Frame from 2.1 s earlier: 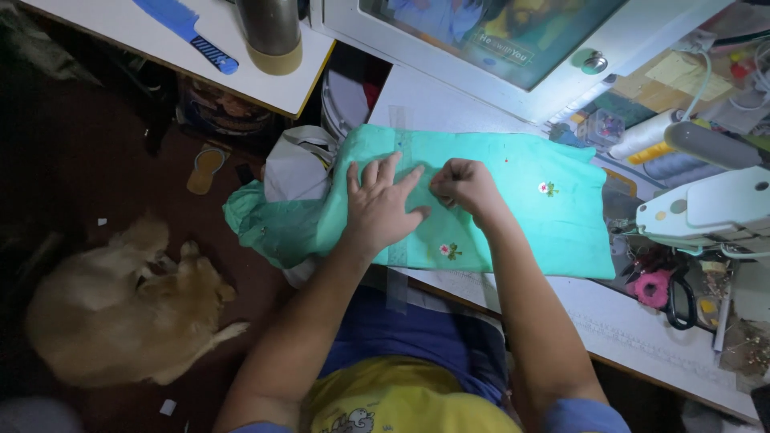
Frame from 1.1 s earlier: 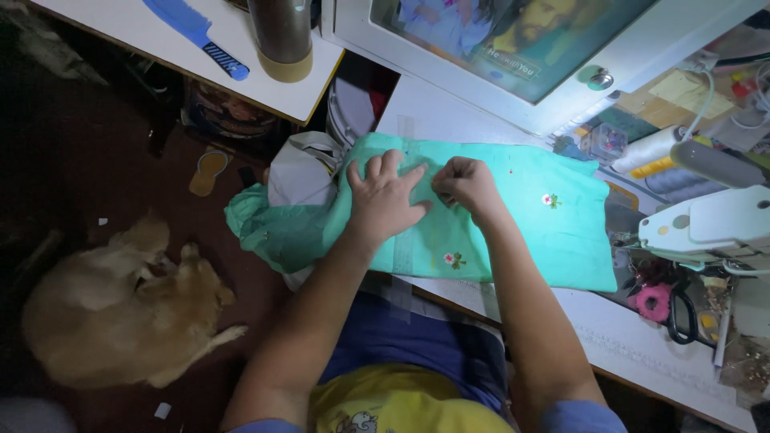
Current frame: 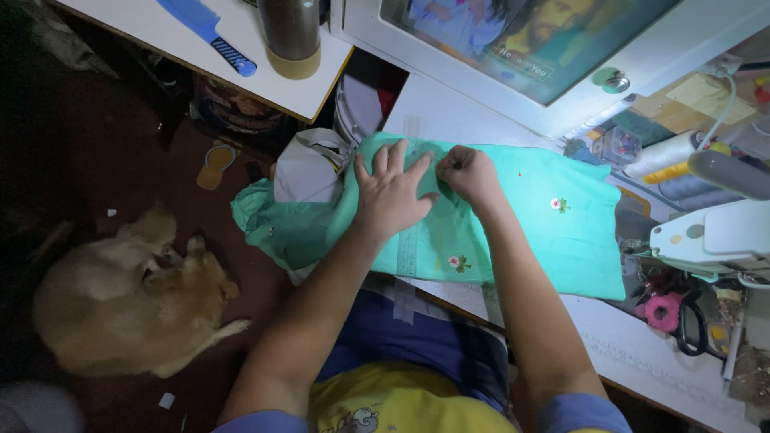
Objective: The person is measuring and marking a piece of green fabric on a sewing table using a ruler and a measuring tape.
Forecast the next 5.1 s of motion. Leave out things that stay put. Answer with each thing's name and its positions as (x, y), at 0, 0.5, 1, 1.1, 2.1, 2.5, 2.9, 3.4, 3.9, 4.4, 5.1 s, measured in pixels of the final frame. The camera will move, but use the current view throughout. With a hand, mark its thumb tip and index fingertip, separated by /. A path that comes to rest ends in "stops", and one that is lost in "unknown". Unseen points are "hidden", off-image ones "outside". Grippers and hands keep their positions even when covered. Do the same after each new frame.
small yellow tailor's chalk: (440, 173) (439, 153) (436, 143) (437, 146) (447, 164) (438, 155) (439, 146) (444, 128) (492, 191) (513, 246) (532, 254)
left hand: (437, 194)/(430, 158) (432, 176)/(429, 152) (429, 178)/(430, 153) (431, 178)/(430, 153) (433, 179)/(427, 150) (432, 183)/(427, 153) (431, 184)/(431, 167) (430, 182)/(428, 167) (416, 174)/(422, 151) (417, 172)/(423, 147) (426, 216)/(419, 179)
right hand: (440, 173)/(439, 168) (440, 157)/(439, 151) (439, 146)/(435, 145) (442, 149)/(439, 149) (445, 162)/(444, 159) (441, 157)/(439, 152) (442, 148)/(438, 141) (442, 129)/(445, 123) (490, 198)/(492, 190) (512, 251)/(512, 244) (533, 254)/(533, 248)

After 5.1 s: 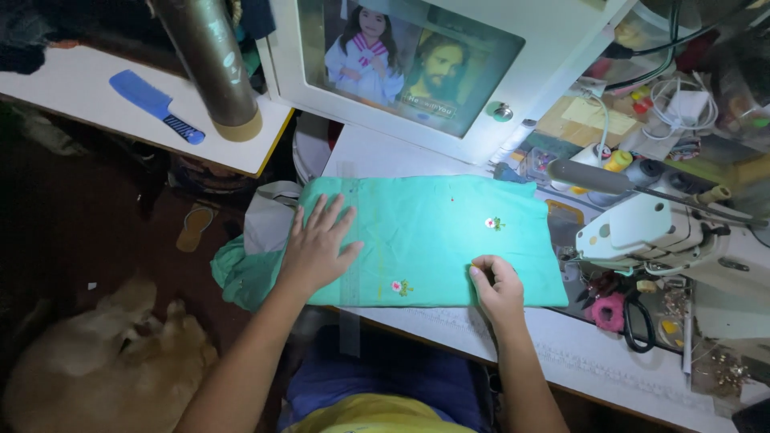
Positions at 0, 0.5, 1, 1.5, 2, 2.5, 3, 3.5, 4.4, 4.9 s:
small yellow tailor's chalk: (473, 268) (470, 269) (471, 274) hidden hidden hidden (466, 265) (382, 193) (388, 205) (391, 212)
left hand: (360, 244)/(352, 211) (360, 241)/(349, 206) (363, 247)/(355, 210) (364, 240)/(354, 197) (362, 236)/(351, 196) (366, 230)/(355, 197) (362, 192)/(362, 179) (361, 179)/(358, 176) (359, 169)/(353, 171) (357, 172)/(356, 175)
right hand: (474, 268)/(473, 263) (469, 270)/(470, 267) (472, 272)/(472, 271) (467, 273)/(464, 275) (467, 274)/(465, 275) (470, 274)/(466, 271) (464, 273)/(464, 270) (381, 196)/(385, 194) (372, 190)/(376, 192) (395, 225)/(398, 206)

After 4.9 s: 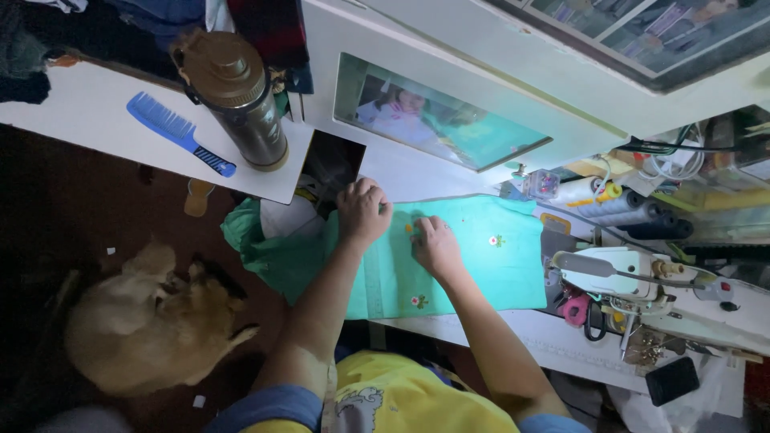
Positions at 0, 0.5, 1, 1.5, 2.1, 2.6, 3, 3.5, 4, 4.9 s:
small yellow tailor's chalk: (409, 227) (413, 219) (395, 205) hidden hidden (398, 209) (400, 210) (399, 215) (397, 219) (399, 210)
left hand: (384, 204)/(382, 206) (384, 205)/(381, 205) (391, 205)/(382, 206) (388, 204)/(383, 207) (388, 205)/(383, 206) (392, 208)/(385, 205) (392, 205)/(383, 204) (391, 203)/(382, 204) (391, 201)/(383, 201) (399, 208)/(386, 197)
right hand: (413, 238)/(416, 223) (414, 227)/(418, 224) (397, 203)/(406, 205) (399, 206)/(404, 207) (398, 222)/(401, 219) (401, 216)/(407, 216) (402, 212)/(405, 211) (402, 219)/(401, 211) (405, 233)/(402, 225) (399, 218)/(402, 214)

